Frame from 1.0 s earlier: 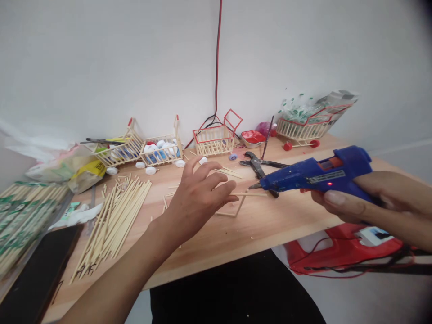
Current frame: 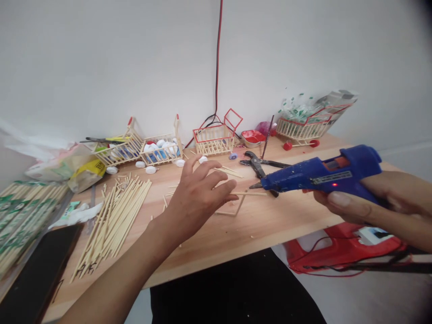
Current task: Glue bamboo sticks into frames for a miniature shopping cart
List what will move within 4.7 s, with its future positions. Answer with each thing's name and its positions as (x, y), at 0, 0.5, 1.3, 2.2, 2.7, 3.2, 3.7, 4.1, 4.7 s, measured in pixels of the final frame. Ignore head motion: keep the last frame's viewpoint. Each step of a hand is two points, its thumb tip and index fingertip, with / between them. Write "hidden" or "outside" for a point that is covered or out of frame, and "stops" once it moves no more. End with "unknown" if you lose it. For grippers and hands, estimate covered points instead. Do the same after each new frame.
blue hot glue gun: (329, 176) (327, 176) (320, 176) (353, 145) (372, 127) (332, 162) (328, 167) (332, 170) (332, 170)
left hand: (235, 195)/(237, 186) (235, 195)/(237, 187) (237, 196)/(239, 187) (236, 196)/(238, 187) (234, 193)/(237, 185) (233, 192)/(238, 186) (233, 192)/(238, 185) (232, 193)/(235, 185) (228, 187)/(228, 181)
right hand: (323, 197)/(356, 214) (318, 196)/(345, 212) (318, 195)/(330, 202) unknown

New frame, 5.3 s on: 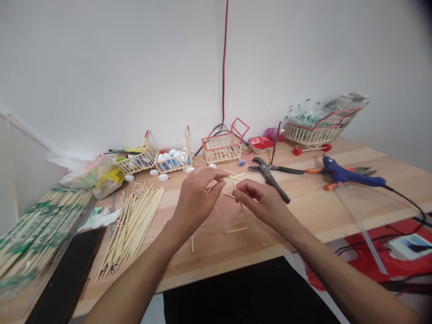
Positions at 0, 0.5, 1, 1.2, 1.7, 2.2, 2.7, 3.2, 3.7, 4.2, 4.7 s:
left hand: (223, 183)/(230, 176) (222, 183)/(230, 180) (221, 184)/(230, 181) (221, 184)/(229, 181) (220, 185)/(226, 183) (219, 184)/(226, 184) (203, 165)/(212, 162) (217, 184)/(223, 182) stops
right hand: (235, 193)/(239, 200) (234, 195)/(236, 201) (233, 196)/(235, 202) (233, 196)/(234, 202) (231, 194)/(234, 201) (231, 194)/(234, 201) (229, 192)/(234, 199) (230, 191)/(233, 197) stops

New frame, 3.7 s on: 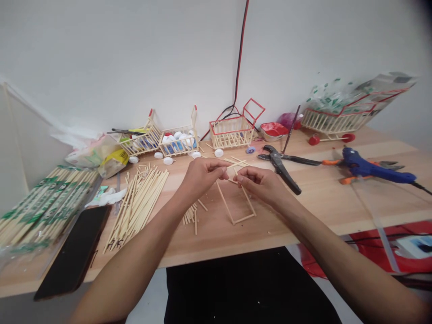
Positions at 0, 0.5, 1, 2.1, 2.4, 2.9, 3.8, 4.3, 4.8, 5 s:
left hand: (225, 170)/(233, 167) (224, 170)/(232, 169) (223, 170)/(230, 169) (223, 171)/(229, 176) stops

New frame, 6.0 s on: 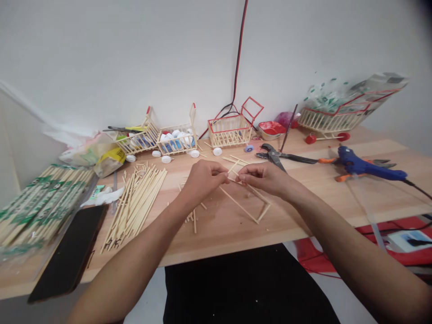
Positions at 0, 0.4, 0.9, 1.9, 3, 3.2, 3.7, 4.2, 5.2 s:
rectangular bamboo stick frame: (245, 196) (247, 199) (249, 202) (248, 204) stops
short bamboo stick: (232, 180) (232, 180) (232, 180) (238, 175) (229, 200) (231, 198) (231, 198) (230, 197) (229, 201)
left hand: (224, 177)/(231, 180) (223, 181)/(226, 188) (222, 191)/(223, 195) (214, 184)/(218, 188) (213, 182)/(218, 186) (212, 183)/(217, 187) (217, 188)/(222, 193) (221, 198)/(227, 204) (216, 198)/(223, 201)
right hand: (238, 179)/(238, 184) (238, 183)/(237, 187) (236, 188)/(237, 192) (244, 174)/(245, 177) (234, 189)/(227, 192) (241, 176)/(237, 179) (244, 191)/(242, 195) (244, 195)/(235, 199) (235, 194)/(229, 199)

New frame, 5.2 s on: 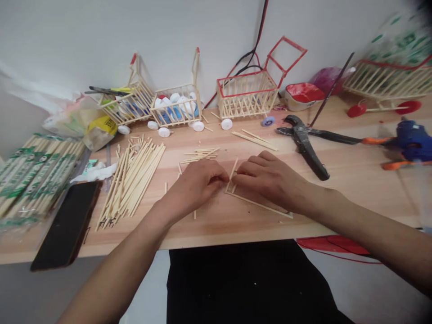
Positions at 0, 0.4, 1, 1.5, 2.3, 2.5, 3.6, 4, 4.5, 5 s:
rectangular bamboo stick frame: (260, 193) (261, 192) (263, 191) (263, 192) (262, 192) (262, 192) (263, 189) (259, 181) (251, 168) (247, 164)
left hand: (220, 181)/(228, 186) (223, 181)/(232, 181) (231, 177)/(233, 179) (232, 179)/(233, 180) (233, 179)/(232, 181) (232, 179)/(233, 181) (229, 174)/(234, 172) (231, 167)/(230, 165) (223, 156)/(221, 154) (219, 152)/(219, 152)
right hand: (244, 178)/(236, 182) (256, 164)/(253, 166) (255, 173)/(255, 176) (255, 173)/(255, 177) (256, 174)/(255, 179) (256, 173)/(255, 179) (257, 170)/(255, 174) (253, 163)/(253, 168) (243, 153)/(241, 158) (235, 149)/(235, 156)

